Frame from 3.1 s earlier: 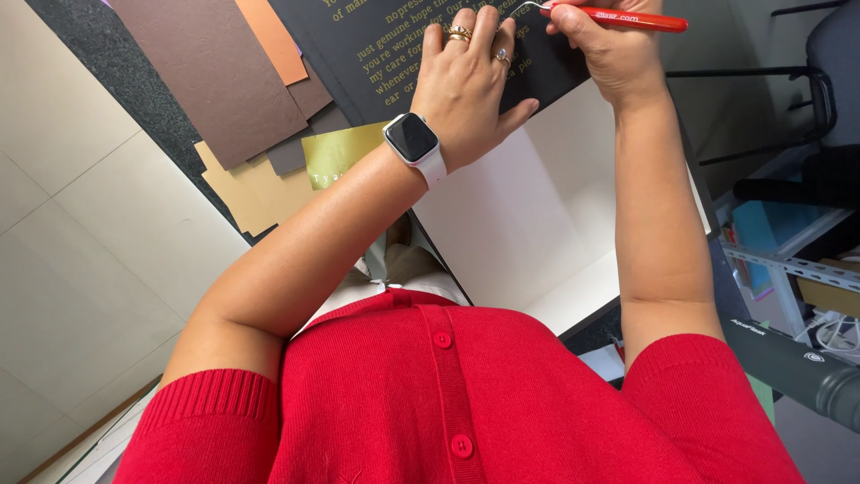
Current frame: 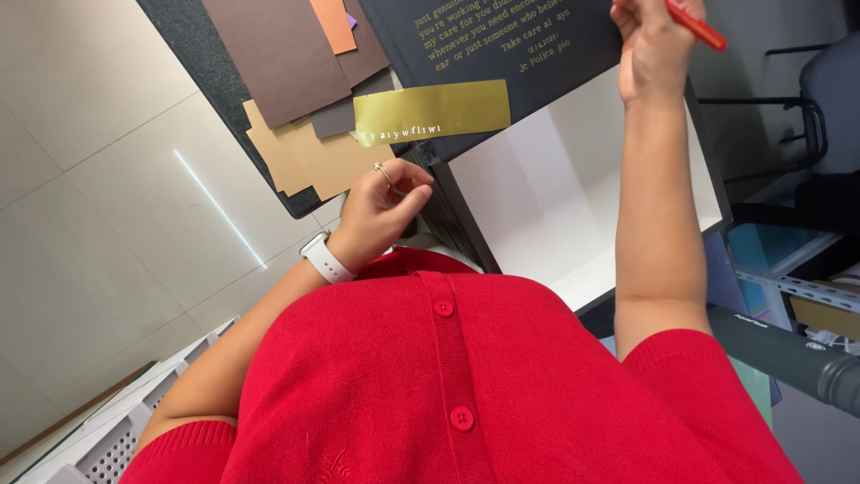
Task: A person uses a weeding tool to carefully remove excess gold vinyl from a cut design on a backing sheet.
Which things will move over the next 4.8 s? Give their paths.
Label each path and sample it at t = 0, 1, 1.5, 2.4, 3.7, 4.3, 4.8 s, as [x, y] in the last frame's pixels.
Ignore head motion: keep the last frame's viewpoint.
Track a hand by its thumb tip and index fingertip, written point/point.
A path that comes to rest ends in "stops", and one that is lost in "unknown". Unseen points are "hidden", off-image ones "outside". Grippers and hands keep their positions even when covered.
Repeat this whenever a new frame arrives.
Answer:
left hand: [424, 188]/[427, 186] [435, 145]/[438, 143] [441, 147]/[444, 140] stops

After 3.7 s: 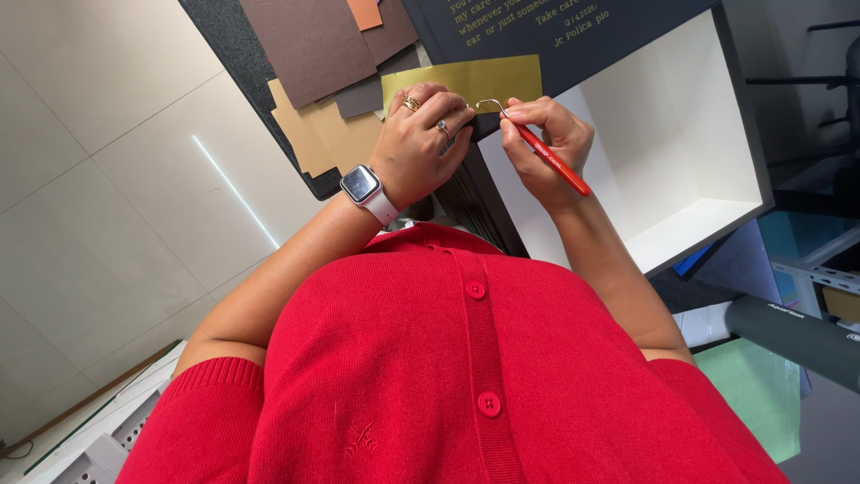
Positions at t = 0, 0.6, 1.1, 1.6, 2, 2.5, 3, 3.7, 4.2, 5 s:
red-handled weeding tool: [542, 149] [541, 150] [538, 153] [538, 154] [541, 151] [544, 149] [546, 150] [599, 127] [689, 42] [666, 31]
left hand: [468, 123]/[473, 114] [468, 123]/[472, 114] [469, 124]/[470, 111] [469, 124]/[477, 104] [467, 124]/[477, 105] [468, 124]/[475, 105] [469, 124]/[475, 108] [471, 129]/[472, 117] [530, 100]/[523, 84] [571, 60]/outside
right hand: [504, 118]/[508, 121] [504, 119]/[506, 121] [502, 120]/[506, 123] [502, 121]/[506, 123] [505, 122]/[508, 123] [508, 122]/[510, 122] [510, 125]/[511, 124] [563, 97]/[574, 94] [675, 29]/[664, 11] [656, 15]/[652, 15]

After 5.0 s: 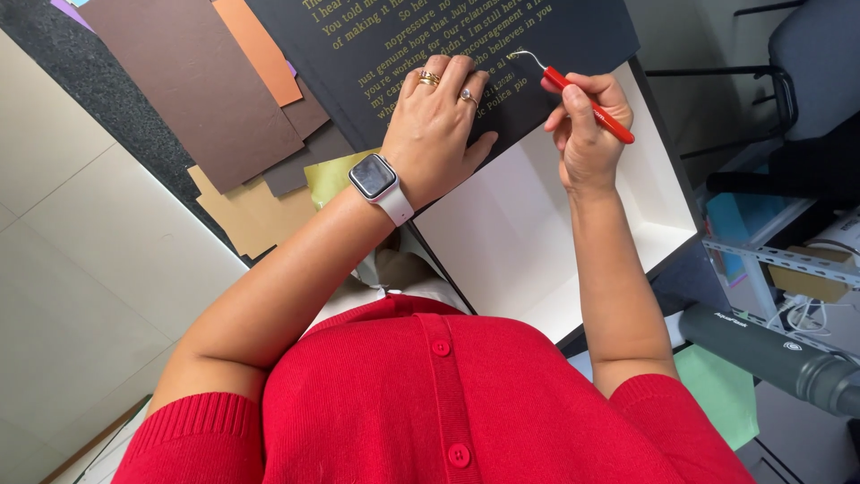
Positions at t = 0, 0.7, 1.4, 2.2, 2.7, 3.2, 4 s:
red-handled weeding tool: [582, 101] [581, 104] [577, 108] [577, 107] [580, 105] [603, 93] [577, 112]
left hand: [494, 135]/[479, 79] [497, 133]/[480, 80] [521, 136]/[495, 61] [521, 131]/[497, 65] [521, 132]/[497, 66] [514, 133]/[484, 76] [514, 128]/[497, 61]
right hand: [570, 86]/[567, 85] [568, 89]/[566, 88] [564, 94]/[565, 93] [561, 97]/[563, 93] [559, 99]/[562, 89] [591, 75]/[587, 76] [569, 90]/[564, 95]

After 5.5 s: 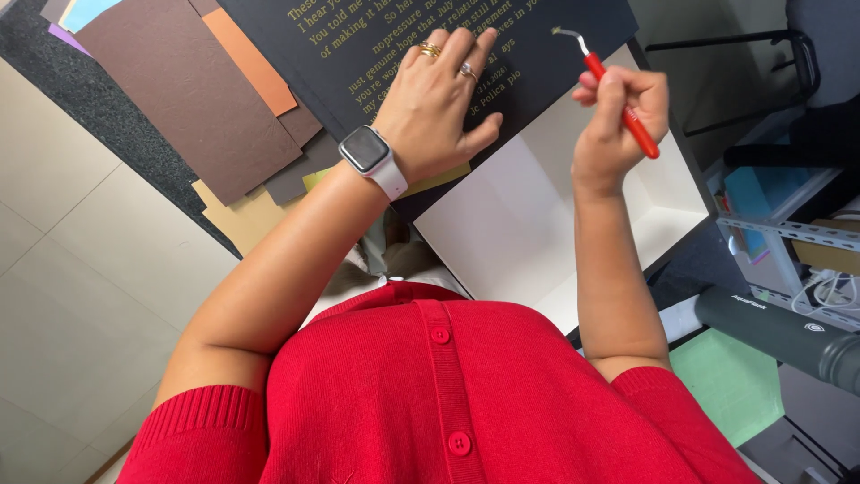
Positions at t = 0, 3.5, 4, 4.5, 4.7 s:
red-handled weeding tool: [615, 97] [625, 56] [626, 77] [660, 130] [655, 153]
right hand: [614, 75]/[607, 76] [615, 36]/[602, 33] [625, 54]/[610, 40] [637, 98]/[641, 92] [633, 118]/[630, 115]

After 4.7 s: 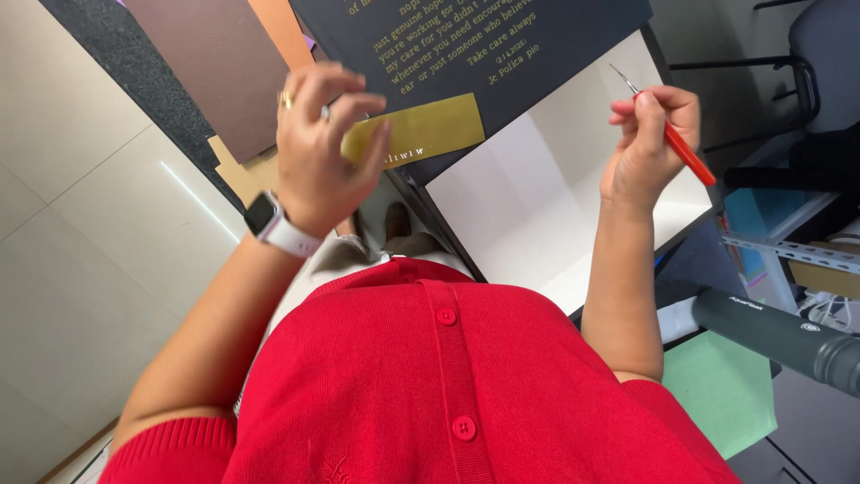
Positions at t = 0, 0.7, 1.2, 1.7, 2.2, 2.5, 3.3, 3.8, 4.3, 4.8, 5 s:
red-handled weeding tool: [665, 129] [567, 102] [562, 102] [564, 102] [579, 106] [566, 160] [496, 187] stops
left hand: [384, 113]/[376, 105] [439, 169]/[438, 137] [440, 169]/[440, 135] [509, 119]/[498, 52] [508, 102]/[506, 62] [468, 129]/[464, 140] [429, 203]/[425, 160] [431, 203]/[424, 159] [429, 203]/[424, 157] [432, 199]/[423, 154] [434, 197]/[423, 153]
right hand: [645, 94]/[642, 91] [540, 72]/[543, 68] [536, 74]/[537, 68] [539, 73]/[538, 71] [546, 75]/[545, 75] [522, 133]/[521, 132] [456, 164]/[457, 160] stops

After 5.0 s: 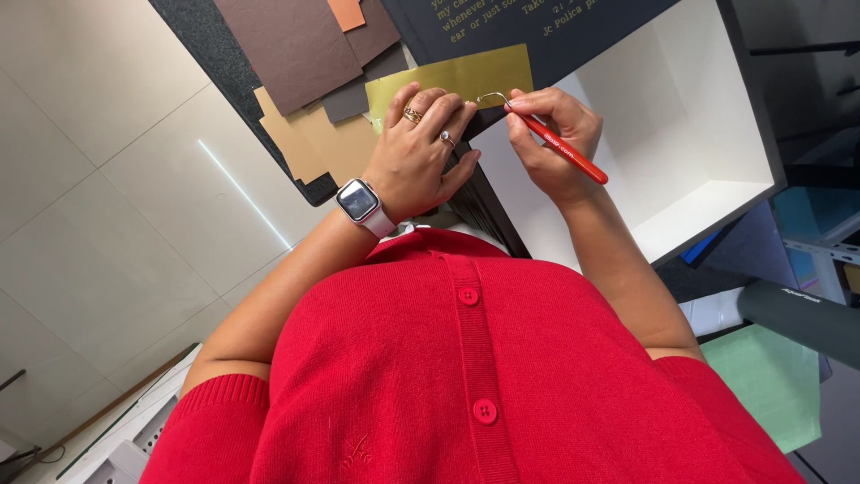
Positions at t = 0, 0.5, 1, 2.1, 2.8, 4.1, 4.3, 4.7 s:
left hand: [480, 151]/[473, 103] [482, 154]/[475, 100] [481, 156]/[474, 99] [483, 157]/[474, 99] [482, 158]/[474, 100] [475, 162]/[472, 104] [480, 164]/[479, 104] [482, 170]/[478, 105]

